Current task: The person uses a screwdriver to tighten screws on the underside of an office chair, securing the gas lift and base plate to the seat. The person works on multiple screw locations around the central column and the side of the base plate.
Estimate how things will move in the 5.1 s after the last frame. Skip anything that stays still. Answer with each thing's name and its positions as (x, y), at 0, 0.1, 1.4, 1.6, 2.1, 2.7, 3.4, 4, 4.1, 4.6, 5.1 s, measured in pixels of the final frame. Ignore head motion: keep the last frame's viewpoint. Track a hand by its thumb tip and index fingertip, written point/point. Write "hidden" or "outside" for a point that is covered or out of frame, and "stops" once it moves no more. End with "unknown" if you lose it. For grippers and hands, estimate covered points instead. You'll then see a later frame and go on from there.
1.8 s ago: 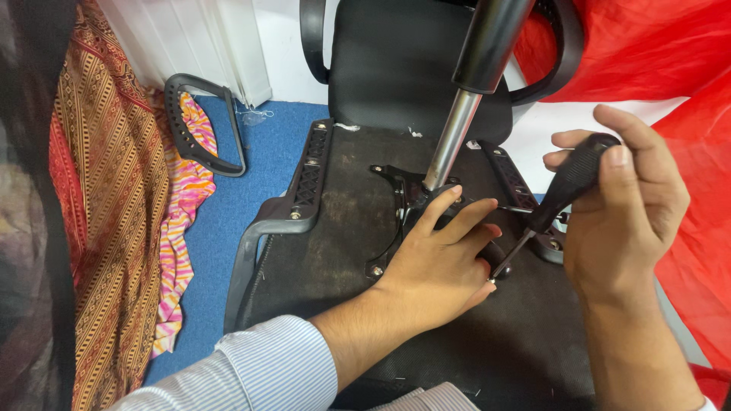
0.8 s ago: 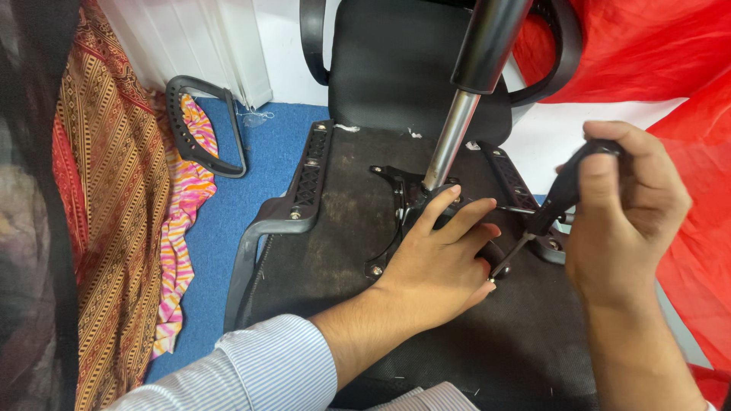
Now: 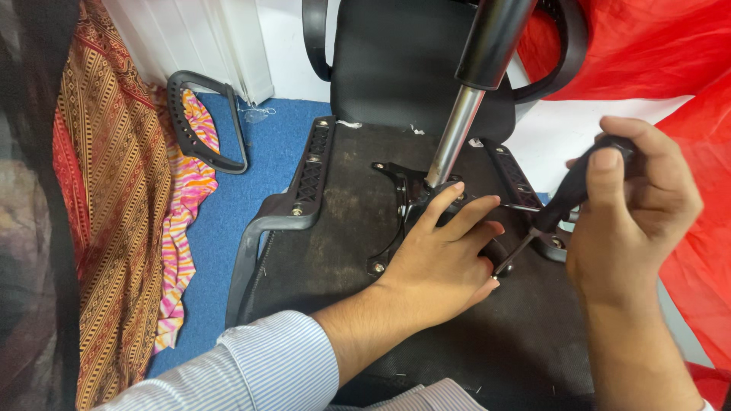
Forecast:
black-handled screwdriver: (561, 202) (562, 200) (557, 197) (555, 198) (551, 196) (542, 197) (554, 200) (556, 201) (556, 197) (552, 195) (555, 190)
left hand: (495, 287)/(454, 283) (496, 287)/(456, 283) (495, 286)/(467, 276) (494, 287)/(467, 279) (496, 287)/(469, 280) (498, 283)/(471, 276) (497, 285)/(467, 279) (498, 288)/(467, 279) (499, 287)/(470, 278) (502, 288)/(473, 276) (552, 196)/(547, 154)
right hand: (611, 143)/(604, 125) (634, 146)/(613, 124) (619, 148)/(602, 118) (588, 146)/(589, 117) (592, 149)/(586, 118) (584, 151)/(568, 122) (608, 152)/(588, 130) (588, 148)/(591, 126) (605, 147)/(598, 126) (589, 155)/(599, 125) (597, 165)/(628, 123)

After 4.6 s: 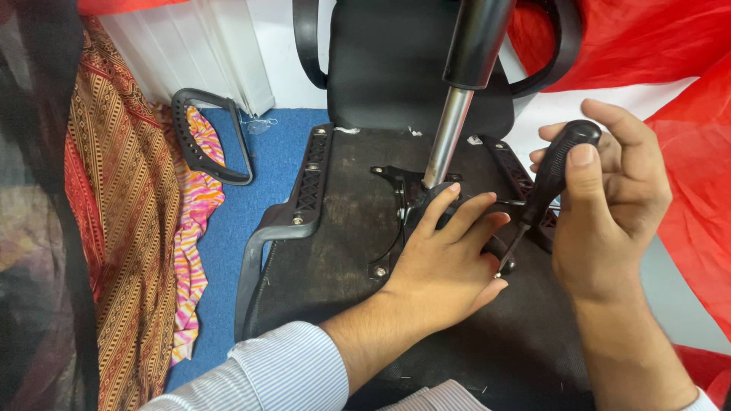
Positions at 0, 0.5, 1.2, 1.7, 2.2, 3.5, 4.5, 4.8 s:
black-handled screwdriver: (544, 192) (547, 186) (541, 197) (544, 191) (552, 194) (549, 199) (558, 196) (546, 190)
left hand: (502, 287)/(472, 276) (540, 195)/(534, 152) (665, 166)/(590, 143) (591, 99)/(621, 125) (675, 170)/(606, 137) (644, 174)/(578, 136) (662, 173)/(599, 131) (668, 145)/(620, 103)
right hand: (577, 150)/(586, 119) (586, 160)/(617, 114) (514, 225)/(532, 177) (501, 234)/(494, 224) (495, 227)/(485, 241) (502, 220)/(487, 226) (513, 220)/(499, 213) (513, 218)/(502, 211)

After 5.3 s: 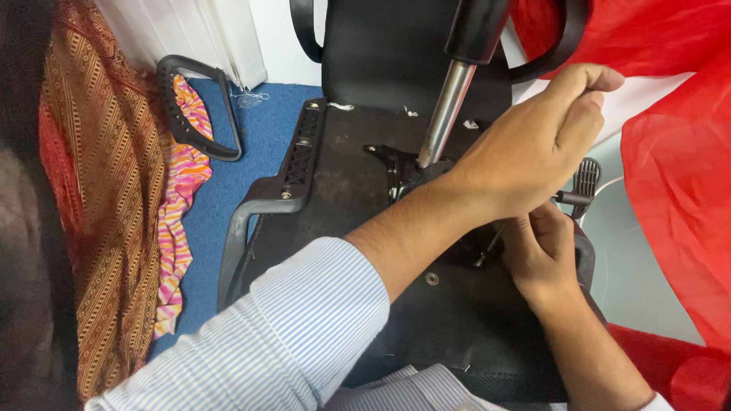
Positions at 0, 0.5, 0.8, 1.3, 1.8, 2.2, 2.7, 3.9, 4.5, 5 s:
black-handled screwdriver: (535, 183) (530, 185) (535, 185) (550, 183) (544, 178) (541, 183) (544, 175) (542, 178) (551, 177) (539, 176)
left hand: (599, 100)/(604, 86) (628, 141)/(565, 107) (660, 124)/(629, 114) (636, 119)/(628, 94) (686, 128)/(628, 95) (618, 83)/(614, 88) (630, 126)/(582, 76) (667, 128)/(612, 117) (665, 135)/(599, 103) (672, 124)/(628, 108)
right hand: (509, 200)/(494, 206) (505, 206)/(484, 199) (529, 198)/(498, 200) (519, 202)/(503, 188) (505, 206)/(492, 210) (507, 207)/(493, 216) (504, 206)/(493, 208) (505, 209)/(490, 205) (511, 201)/(491, 205) (516, 195)/(497, 206)

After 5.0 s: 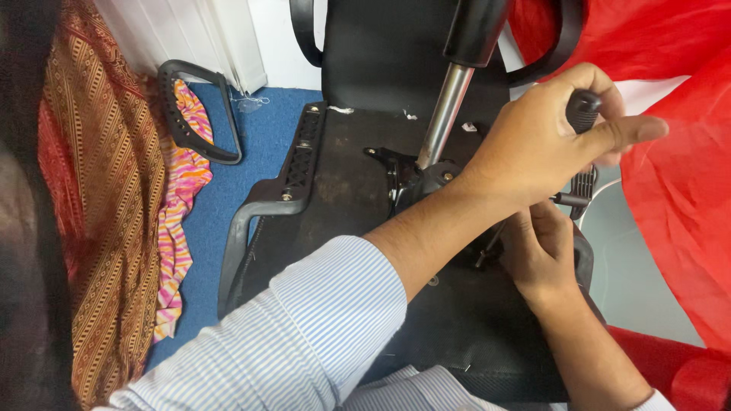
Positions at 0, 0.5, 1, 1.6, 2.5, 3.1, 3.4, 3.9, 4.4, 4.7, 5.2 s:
black-handled screwdriver: (537, 180) (556, 183) (538, 175) (547, 172) (584, 162) (604, 167) (594, 166) (594, 168) (597, 167) (602, 174) (455, 136)
silver screw: (480, 260) (482, 258) (480, 255) (482, 253) hidden hidden (498, 227) (456, 239) (422, 249) stops
left hand: (667, 130)/(624, 114) (643, 134)/(633, 106) (668, 125)/(602, 96) (619, 114)/(601, 94) (512, 195)/(498, 174) (472, 246)/(462, 252) (499, 233)/(485, 222) (428, 251)/(438, 243) (399, 217)/(398, 212) (349, 192)/(363, 179) (348, 206)/(369, 189)
right hand: (515, 199)/(496, 210) (546, 200)/(529, 178) (552, 193)/(523, 177) (541, 191)/(514, 188) (571, 177)/(550, 164) (574, 174)/(574, 156) (565, 175)/(564, 158) (565, 177)/(565, 160) (569, 176)/(567, 164) (584, 182)/(576, 174) (465, 125)/(466, 75)

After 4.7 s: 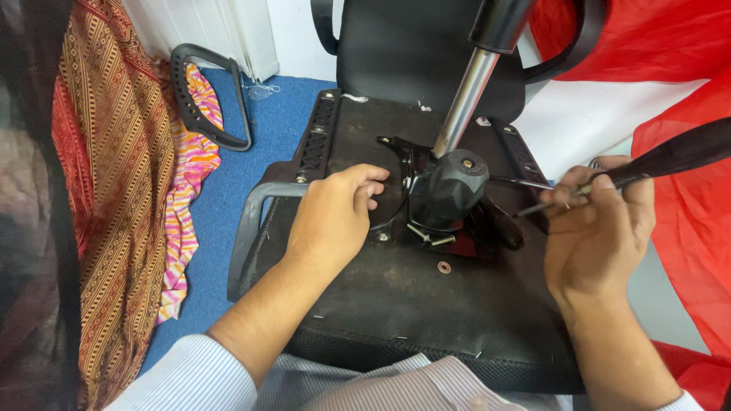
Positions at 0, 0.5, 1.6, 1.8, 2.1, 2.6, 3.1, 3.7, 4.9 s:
black-handled screwdriver: (632, 172) (489, 128) (414, 161) (411, 159) (411, 159) (421, 158) (411, 158) (405, 147) (404, 147)
left hand: (371, 184)/(385, 171) (369, 199)/(390, 182) (373, 195)/(387, 190) (373, 196)/(388, 192) (374, 196)/(390, 194) (373, 198)/(390, 196) (378, 182)/(392, 177) (419, 115)/(424, 91) (439, 138)/(387, 115)
right hand: (612, 180)/(603, 172) (502, 117)/(502, 67) (460, 103)/(406, 124) (437, 119)/(427, 78) (455, 84)/(423, 103) (463, 88)/(443, 93) (427, 88)/(419, 88) (437, 79)/(410, 63) (416, 101)/(408, 64)

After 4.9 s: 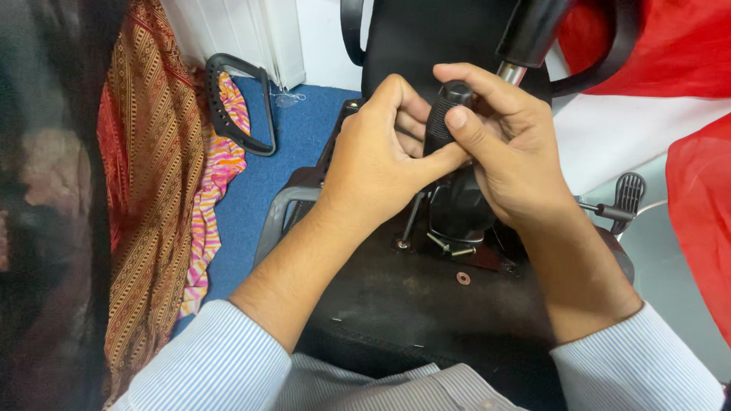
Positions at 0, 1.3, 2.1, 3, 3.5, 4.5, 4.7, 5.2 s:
left hand: (470, 149)/(418, 125) (442, 150)/(437, 132) (451, 150)/(443, 130) (455, 156)/(445, 126) (459, 171)/(413, 147) (471, 169)/(424, 151) (455, 153)/(446, 147) (468, 165)/(432, 153)
right hand: (450, 113)/(443, 76) (460, 107)/(450, 79) (468, 117)/(464, 85) (462, 107)/(455, 71) (458, 107)/(445, 68) (453, 113)/(439, 71) (455, 111)/(438, 68) (464, 109)/(451, 74)

